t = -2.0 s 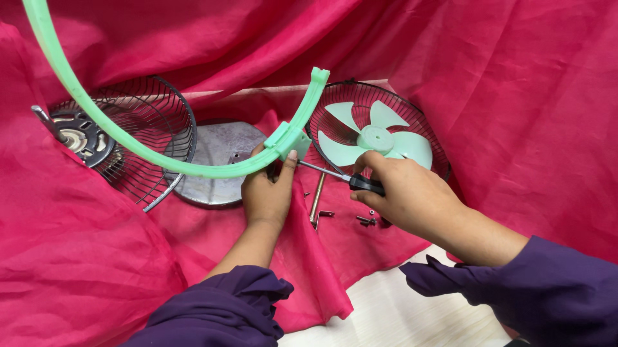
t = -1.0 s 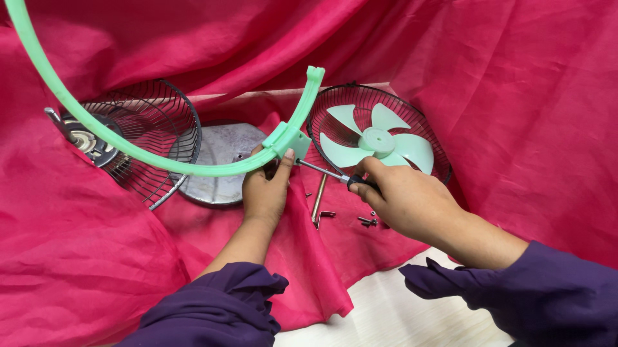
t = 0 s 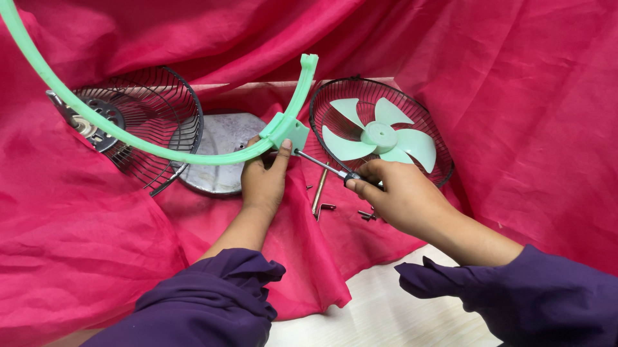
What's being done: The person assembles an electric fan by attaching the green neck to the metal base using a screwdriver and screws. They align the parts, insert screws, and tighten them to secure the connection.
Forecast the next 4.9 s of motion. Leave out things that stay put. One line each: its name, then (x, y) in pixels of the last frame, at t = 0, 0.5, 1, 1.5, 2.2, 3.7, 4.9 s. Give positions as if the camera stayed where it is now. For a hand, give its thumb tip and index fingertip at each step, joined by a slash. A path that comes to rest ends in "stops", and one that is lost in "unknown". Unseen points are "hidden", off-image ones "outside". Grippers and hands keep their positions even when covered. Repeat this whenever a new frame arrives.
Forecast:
green curved fan neck with bracket: (282, 132) (282, 133) (283, 134) (284, 136) (281, 133) (278, 138) (275, 145)
black-handled screwdriver: (351, 178) (354, 181) (353, 179) (355, 181) (356, 187) (347, 182) (348, 195)
right hand: (347, 185)/(358, 189) (351, 195)/(365, 186) (351, 177)/(362, 197) (353, 195)/(364, 176) (352, 169)/(350, 195) (351, 183)/(358, 183) (345, 196)/(341, 198)

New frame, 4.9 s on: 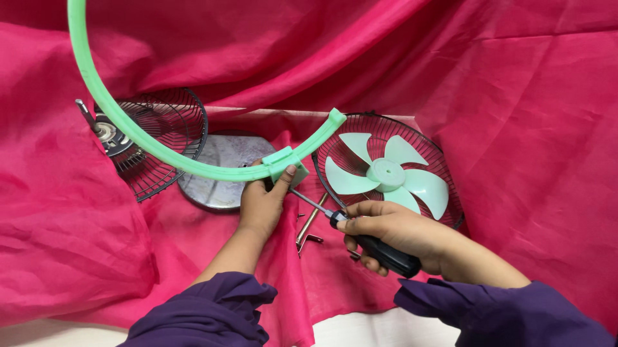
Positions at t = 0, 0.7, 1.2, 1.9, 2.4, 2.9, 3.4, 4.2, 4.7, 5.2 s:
green curved fan neck with bracket: (283, 166) (304, 113) (327, 122) (313, 124) (294, 154) (285, 164) (285, 168) (282, 181) stops
black-handled screwdriver: (346, 224) (383, 166) hidden hidden hidden (369, 167) stops
left hand: (293, 165)/(280, 156) (299, 107)/(308, 118) (327, 143)/(335, 134) (316, 149)/(312, 140) (304, 155)/(307, 159) (291, 176)/(297, 174) (296, 177)/(297, 177) (303, 189)/(283, 177) stops
right hand: (340, 224)/(338, 225) (381, 188)/(378, 173) (348, 143)/(337, 125) (328, 153)/(334, 118) (323, 167)/(311, 137) (306, 169)/(305, 163) (306, 172)/(301, 160) (298, 182)/(301, 174) stops

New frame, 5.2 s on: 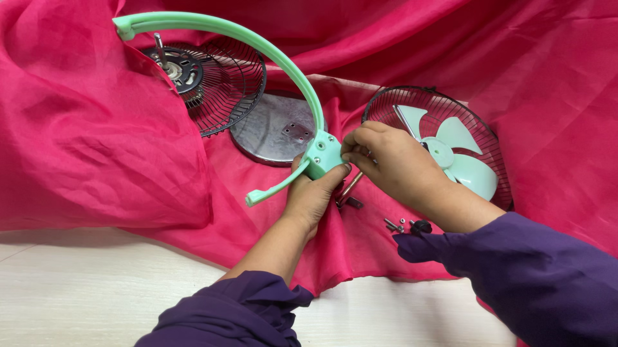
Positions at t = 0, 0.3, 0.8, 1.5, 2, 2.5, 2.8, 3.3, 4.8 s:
green curved fan neck with bracket: (323, 153) (322, 153) (326, 154) (327, 157) (326, 156) (322, 163) (319, 161) (325, 158) (332, 163)
left hand: (347, 167)/(320, 152) (346, 165)/(320, 152) (348, 168)/(320, 154) (349, 169)/(322, 155) (348, 171)/(322, 154) (344, 177)/(319, 158) (339, 173)/(316, 154) (346, 173)/(321, 153) (354, 178)/(326, 157)
right hand: (346, 156)/(346, 147) (347, 157)/(351, 149) (350, 158)/(354, 149) (347, 161)/(358, 157) (352, 162)/(353, 152) (343, 169)/(346, 160) (335, 164)/(352, 169) (345, 164)/(341, 155) (353, 170)/(359, 162)

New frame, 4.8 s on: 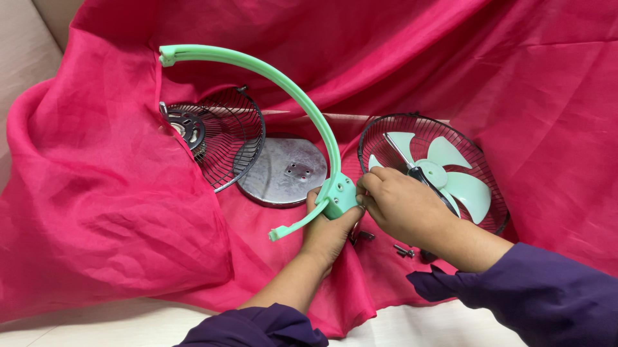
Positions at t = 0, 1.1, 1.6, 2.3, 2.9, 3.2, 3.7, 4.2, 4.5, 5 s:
green curved fan neck with bracket: (339, 195) (351, 164) (399, 142) (396, 142) (310, 143) (307, 138) (300, 137) stops
black-handled screwdriver: (416, 173) (416, 173) hidden hidden (413, 173) (412, 165) (377, 177) stops
left hand: (362, 207)/(332, 189) (378, 165)/(341, 147) (404, 165)/(389, 156) (410, 156)/(393, 138) (326, 156)/(306, 140) (321, 152)/(303, 132) (304, 138)/(294, 130) (307, 140)/(294, 130) stops
right hand: (361, 200)/(365, 192) (360, 195)/(362, 163) (422, 150)/(410, 143) (418, 149)/(396, 150) (420, 213)/(421, 175) (440, 182)/(430, 161) (390, 189)/(393, 185) (387, 196)/(390, 187) (390, 195)/(393, 189) (389, 199)/(399, 178)

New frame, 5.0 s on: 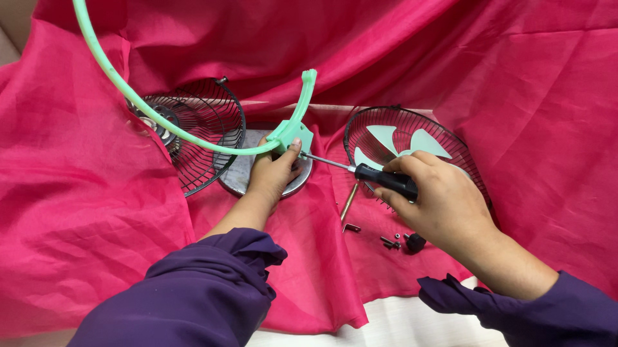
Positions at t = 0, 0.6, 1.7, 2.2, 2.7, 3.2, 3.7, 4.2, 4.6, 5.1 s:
left hand: (299, 142)/(284, 132) (300, 143)/(288, 135) (296, 141)/(285, 136) (304, 144)/(289, 135) (306, 149)/(296, 140) (302, 148)/(293, 143) (305, 152)/(294, 143) (302, 143)/(298, 141) (305, 155)/(298, 144) (306, 153)/(302, 151)
right hand: (380, 194)/(389, 174) (373, 190)/(384, 172) (359, 167)/(360, 187) (353, 206)/(351, 179) (376, 182)/(362, 152) (370, 168)/(366, 184) (361, 202)/(369, 177) (361, 187)/(372, 171) (366, 189)/(375, 169) (368, 193)/(375, 173)

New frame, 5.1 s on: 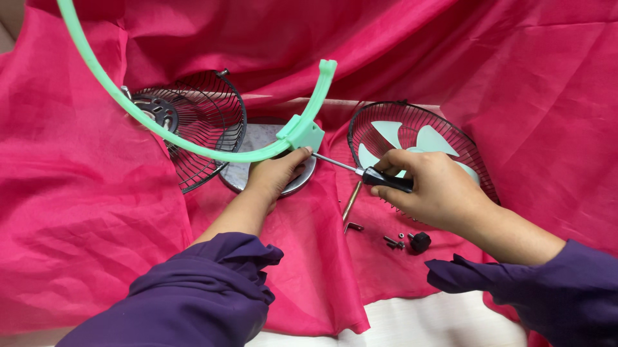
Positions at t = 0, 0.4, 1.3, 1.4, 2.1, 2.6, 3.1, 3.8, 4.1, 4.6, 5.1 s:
green curved fan neck with bracket: (300, 133) (299, 132) (310, 106) (313, 102) (307, 117) (315, 128) (324, 118) (333, 117) (338, 109) (335, 118) (336, 124)
black-handled screwdriver: (373, 176) (371, 174) (396, 156) (388, 147) (364, 148) (402, 150) (407, 156) hidden hidden hidden hidden
round metal fan base: (259, 146) (259, 146) (259, 146) (259, 146) (259, 146) (259, 146) (259, 146) (259, 146) (273, 158) (270, 161) (275, 152)
left hand: (308, 150)/(304, 148) (304, 148)/(301, 144) (313, 118)/(318, 122) (316, 113)/(322, 117) (316, 130)/(313, 133) (324, 146)/(301, 135) (318, 136)/(304, 103) (314, 116)/(320, 95) (291, 134)/(269, 121) (270, 159)/(216, 144) (275, 151)/(244, 145)
right hand: (372, 191)/(379, 171) (371, 180)/(376, 170) (388, 161)/(388, 172) (382, 150)/(379, 163) (359, 154)/(352, 151) (399, 165)/(405, 132) (396, 160)/(397, 132) (353, 156)/(357, 118) (356, 145)/(359, 118) (356, 142)/(357, 116) (353, 154)/(355, 138)

